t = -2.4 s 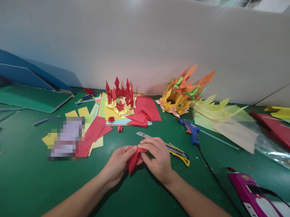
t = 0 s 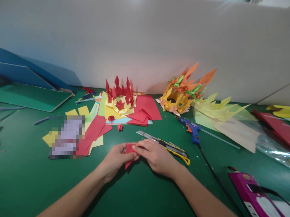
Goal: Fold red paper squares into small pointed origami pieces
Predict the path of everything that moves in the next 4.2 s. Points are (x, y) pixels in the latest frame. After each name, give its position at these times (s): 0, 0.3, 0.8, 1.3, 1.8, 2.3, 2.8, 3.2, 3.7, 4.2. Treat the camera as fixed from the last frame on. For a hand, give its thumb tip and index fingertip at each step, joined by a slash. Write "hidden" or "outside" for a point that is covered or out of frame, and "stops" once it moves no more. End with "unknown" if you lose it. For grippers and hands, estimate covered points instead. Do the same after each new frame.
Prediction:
folded red origami paper: (130, 153) (131, 153) (131, 152) (131, 152) (130, 151) (136, 153) stops
right hand: (143, 153)/(132, 149) (144, 152)/(133, 148) (140, 150)/(135, 147) (139, 151)/(134, 151) (143, 152)/(131, 148) (138, 149)/(141, 149) (140, 148)/(141, 154) (141, 146)/(142, 154) (139, 150)/(141, 153) (140, 148)/(141, 153)

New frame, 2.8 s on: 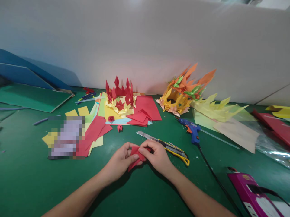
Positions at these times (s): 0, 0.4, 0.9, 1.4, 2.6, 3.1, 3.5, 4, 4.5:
folded red origami paper: (136, 155) (137, 155) (137, 154) (137, 153) (136, 156) (135, 147) (135, 153) (133, 157) (134, 145)
left hand: (144, 155)/(139, 151) (145, 154)/(139, 150) (142, 152)/(137, 149) (145, 153)/(139, 148) (144, 152)/(136, 153) (137, 142)/(134, 145) (139, 147)/(135, 151) (139, 146)/(133, 153) (133, 141)/(123, 140)
right hand: (139, 148)/(141, 155) (141, 146)/(141, 155) (139, 150)/(141, 153) (139, 149)/(141, 154) (138, 148)/(142, 154) (136, 150)/(138, 150) (137, 152)/(140, 156) (136, 154)/(137, 159) (138, 151)/(139, 150)

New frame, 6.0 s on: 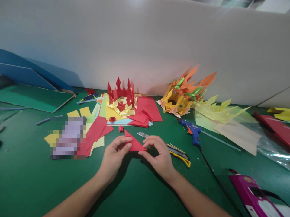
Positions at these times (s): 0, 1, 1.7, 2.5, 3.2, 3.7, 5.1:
folded red origami paper: (134, 144) (133, 144) (134, 145) (132, 143) (134, 145) (135, 144) (136, 150)
left hand: (134, 144)/(132, 141) (136, 149)/(135, 144) (136, 150)/(138, 145) (136, 148)/(134, 141) (135, 151)/(139, 145) (133, 149)/(140, 147) (137, 151)/(138, 146)
right hand: (139, 150)/(144, 149) (137, 152)/(138, 154) (138, 150)/(138, 153) (138, 150)/(137, 151) (138, 151)/(139, 154) stops

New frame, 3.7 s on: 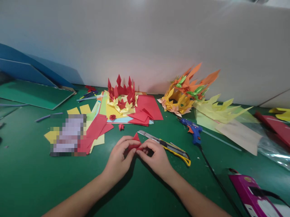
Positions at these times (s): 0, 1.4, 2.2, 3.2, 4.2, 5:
folded red origami paper: (135, 142) (137, 148) (134, 144) (139, 145) (137, 149) (138, 151)
left hand: (134, 148)/(140, 146) (137, 149)/(139, 145) (137, 145)/(126, 143) (134, 143)/(137, 140) (139, 147)/(136, 141) (142, 146)/(138, 146)
right hand: (137, 151)/(139, 153) (139, 147)/(140, 153) (139, 149)/(139, 154) (142, 150)/(137, 144) (146, 149)/(137, 137) (145, 147)/(142, 149)

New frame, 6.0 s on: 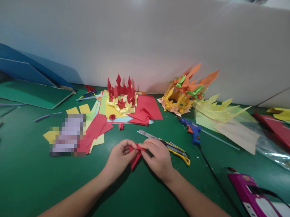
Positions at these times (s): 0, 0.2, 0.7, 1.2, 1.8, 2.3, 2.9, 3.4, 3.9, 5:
folded red origami paper: (136, 155) (135, 154) (135, 153) (133, 152) (131, 148) (131, 149) (134, 148) (136, 150) (135, 148) (133, 143)
left hand: (143, 150)/(135, 149) (143, 150)/(139, 147) (143, 150)/(139, 147) (142, 149)/(139, 144) (141, 146)/(137, 142) (139, 146)/(135, 138) (141, 148)/(136, 141) (145, 150)/(138, 146) (140, 146)/(133, 145) (134, 139)/(124, 140)
right hand: (142, 147)/(139, 149) (143, 146)/(139, 148) (143, 146)/(140, 148) (142, 148)/(135, 146) (143, 151)/(131, 142) (143, 150)/(132, 142) (142, 145)/(140, 144) (142, 147)/(143, 149) (139, 149)/(141, 148) (141, 148)/(142, 146)

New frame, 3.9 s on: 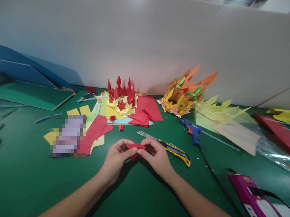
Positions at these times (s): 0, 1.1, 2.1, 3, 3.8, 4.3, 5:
left hand: (140, 147)/(133, 146) (135, 141)/(125, 141) (136, 142)/(133, 141) (135, 148)/(139, 144) (142, 153)/(139, 146) (142, 152)/(138, 146) (137, 151)/(140, 145)
right hand: (139, 150)/(141, 149) (141, 149)/(142, 147) (138, 151)/(138, 151) (139, 150)/(139, 153) (138, 148)/(140, 155) (137, 152)/(138, 155) (138, 151)/(140, 153)

